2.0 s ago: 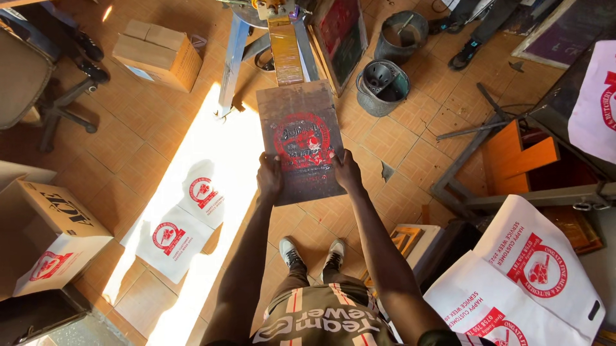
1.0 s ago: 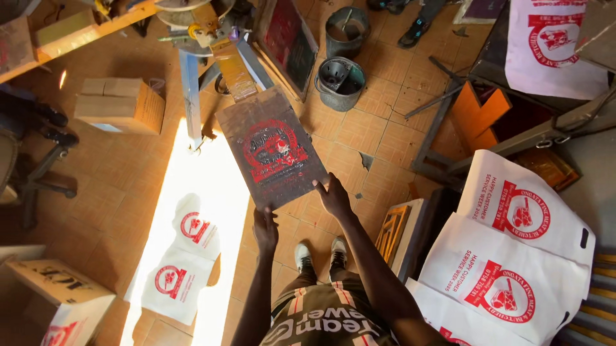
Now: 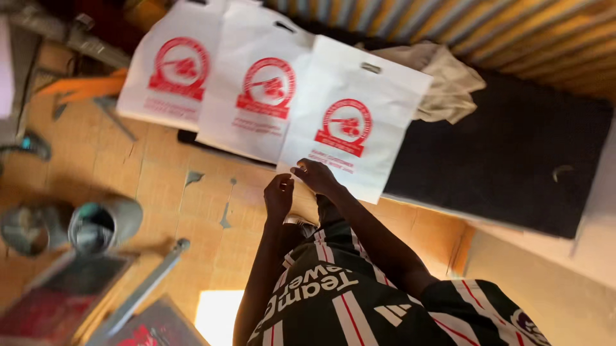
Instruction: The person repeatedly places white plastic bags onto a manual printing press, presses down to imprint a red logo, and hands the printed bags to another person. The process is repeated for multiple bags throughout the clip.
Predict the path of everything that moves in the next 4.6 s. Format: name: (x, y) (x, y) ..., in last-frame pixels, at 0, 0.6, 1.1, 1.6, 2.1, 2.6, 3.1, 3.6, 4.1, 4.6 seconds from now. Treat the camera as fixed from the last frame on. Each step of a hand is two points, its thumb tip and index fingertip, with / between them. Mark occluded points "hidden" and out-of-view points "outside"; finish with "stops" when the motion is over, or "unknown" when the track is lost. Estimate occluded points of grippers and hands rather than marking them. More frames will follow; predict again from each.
white bag with red logo: (348, 120) (355, 117) (350, 124) (367, 147) (414, 154) (459, 152) (455, 148) (462, 148) (474, 152) (474, 152)
white bag with red logo: (258, 86) (258, 86) (258, 86) (258, 86) (258, 86) (258, 86) (258, 86) (258, 86) (258, 86) (271, 85)
left hand: (292, 180)/(289, 176) (296, 165)/(282, 161) (297, 174)/(290, 171) (320, 155)/(319, 155) (374, 163)/(373, 146) (422, 158)/(412, 144) (414, 162)/(408, 147) (422, 182)/(427, 159) (347, 182)/(334, 165) (284, 164)/(267, 158)
right hand: (291, 170)/(297, 166) (394, 160)/(403, 156) (394, 153)/(399, 151) (420, 173)/(420, 163) (478, 188)/(481, 177) (527, 181)/(534, 176) (512, 186)/(518, 179) (505, 190)/(513, 178) (373, 169)/(368, 161) (305, 160)/(309, 150)

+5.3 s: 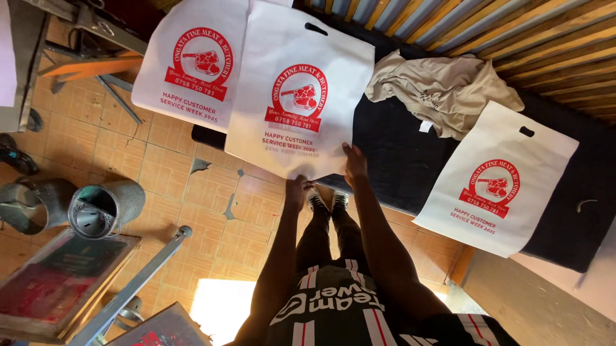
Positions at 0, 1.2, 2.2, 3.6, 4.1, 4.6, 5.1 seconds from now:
white bag with red logo: (300, 94) (406, 145) (400, 146) (420, 154) stops
white bag with red logo: (194, 61) (194, 61) (194, 61) (215, 69) (270, 81) (316, 114) (313, 119)
left hand: (307, 175)/(309, 178) (359, 184)/(347, 177) (343, 192)/(332, 176) (213, 130)/(214, 133) (211, 126)/(210, 124) (266, 143)/(264, 126) (256, 162)/(246, 143)
right hand: (341, 141)/(341, 144) (445, 207)/(444, 206) (435, 212)/(450, 210) (265, 119)/(270, 120) (336, 129)/(339, 127) (371, 169)/(373, 168) (358, 176)/(365, 174)

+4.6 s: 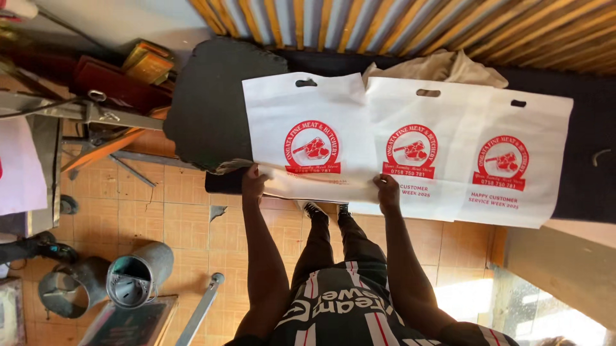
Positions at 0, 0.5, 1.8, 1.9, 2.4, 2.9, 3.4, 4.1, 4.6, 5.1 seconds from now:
white bag with red logo: (310, 139) (310, 144) (309, 140) (311, 137) (324, 129) (327, 132) (334, 125) (333, 124) (327, 126) (327, 126)
left hand: (271, 178)/(265, 162) (266, 196)/(253, 182) (266, 154)/(251, 143) (266, 146)/(250, 138) (272, 125)/(269, 118) (274, 134)/(273, 134) (275, 124)/(262, 114) (287, 177)/(288, 167) (280, 223)/(279, 216) (234, 329)/(227, 325)
right hand: (374, 176)/(376, 175) (364, 185)/(370, 182) (359, 138)/(364, 132) (363, 133)/(365, 130) (379, 119)/(379, 116) (382, 139)/(382, 138) (392, 127)/(400, 123) (352, 164)/(356, 157) (289, 196)/(286, 191) (232, 307)/(229, 301)

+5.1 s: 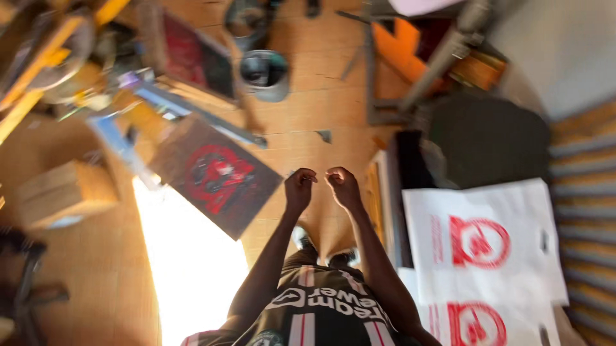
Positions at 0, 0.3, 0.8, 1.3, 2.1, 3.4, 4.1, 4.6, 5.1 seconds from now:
white bag with red logo: hidden hidden hidden hidden hidden (221, 173) (239, 195) (250, 208) (276, 207)
ink-stained press platen with black lettering: (217, 175) (217, 175) (212, 174) (210, 171) (114, 254) hidden hidden hidden hidden
left hand: (308, 180)/(316, 174) (241, 181)/(244, 175) (229, 207)/(212, 199) (244, 218)/(232, 210) (239, 219)/(239, 211) (239, 233)/(239, 231) (216, 222)/(214, 223) (224, 240)/(222, 239) (270, 256)/(266, 251)
right hand: (326, 176)/(326, 172) (278, 165)/(279, 162) (255, 166)/(253, 161) (264, 186)/(260, 161) (239, 216)/(233, 215) (279, 143)/(278, 146) (260, 153)/(260, 154) (265, 160)/(267, 160) (298, 171)/(294, 166)

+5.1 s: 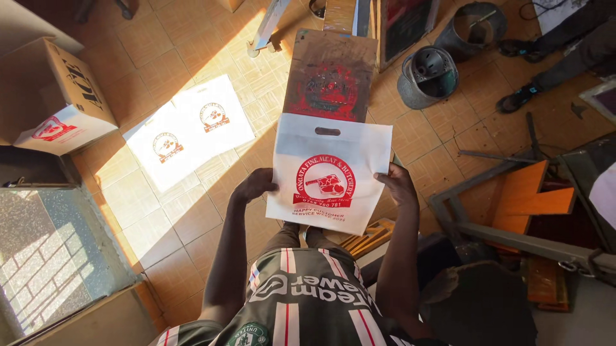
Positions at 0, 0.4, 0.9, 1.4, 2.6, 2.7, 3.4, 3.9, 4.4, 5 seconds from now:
white bag with red logo: (329, 175) (311, 176) (203, 158) (89, 147) outside outside outside outside hidden hidden
left hand: (277, 190)/(280, 183) (241, 205)/(234, 198) (141, 170)/(142, 161) (12, 206)/(1, 197) outside outside outside (91, 239)/(94, 234) (211, 141)/(215, 142) (301, 123)/(306, 112)
right hand: (371, 175)/(373, 169) (376, 188)/(381, 170) (263, 140)/(264, 119) (144, 105)/(139, 89) outside outside outside (105, 183)/(104, 185) (230, 114)/(237, 127) (362, 126)/(364, 124)

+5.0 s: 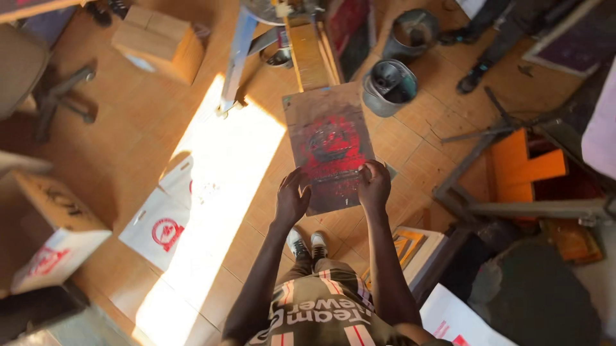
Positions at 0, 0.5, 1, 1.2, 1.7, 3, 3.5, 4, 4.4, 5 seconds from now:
white bag with red logo: hidden hidden hidden hidden hidden (399, 131) (329, 149) (328, 178) (330, 198) (332, 211)
red ink-stained press platen: (330, 147) (328, 151) (329, 151) (329, 147) (278, 157) hidden hidden hidden hidden hidden
left hand: (308, 189)/(308, 177) (319, 201)/(314, 180) (334, 181)/(313, 161) (332, 175)/(311, 157) (335, 203)/(338, 196) (343, 187)/(332, 180) (298, 205)/(281, 199) (294, 207)/(287, 204) (281, 217)/(277, 213) (292, 204)/(285, 195)
right hand: (361, 168)/(362, 166) (362, 191)/(372, 181) (355, 180)/(371, 163) (356, 183)/(370, 163) (336, 201)/(332, 202) (400, 174)/(393, 191) (386, 175)/(388, 165) (378, 183)/(377, 180) (379, 184)/(376, 180) (372, 184)/(374, 182)

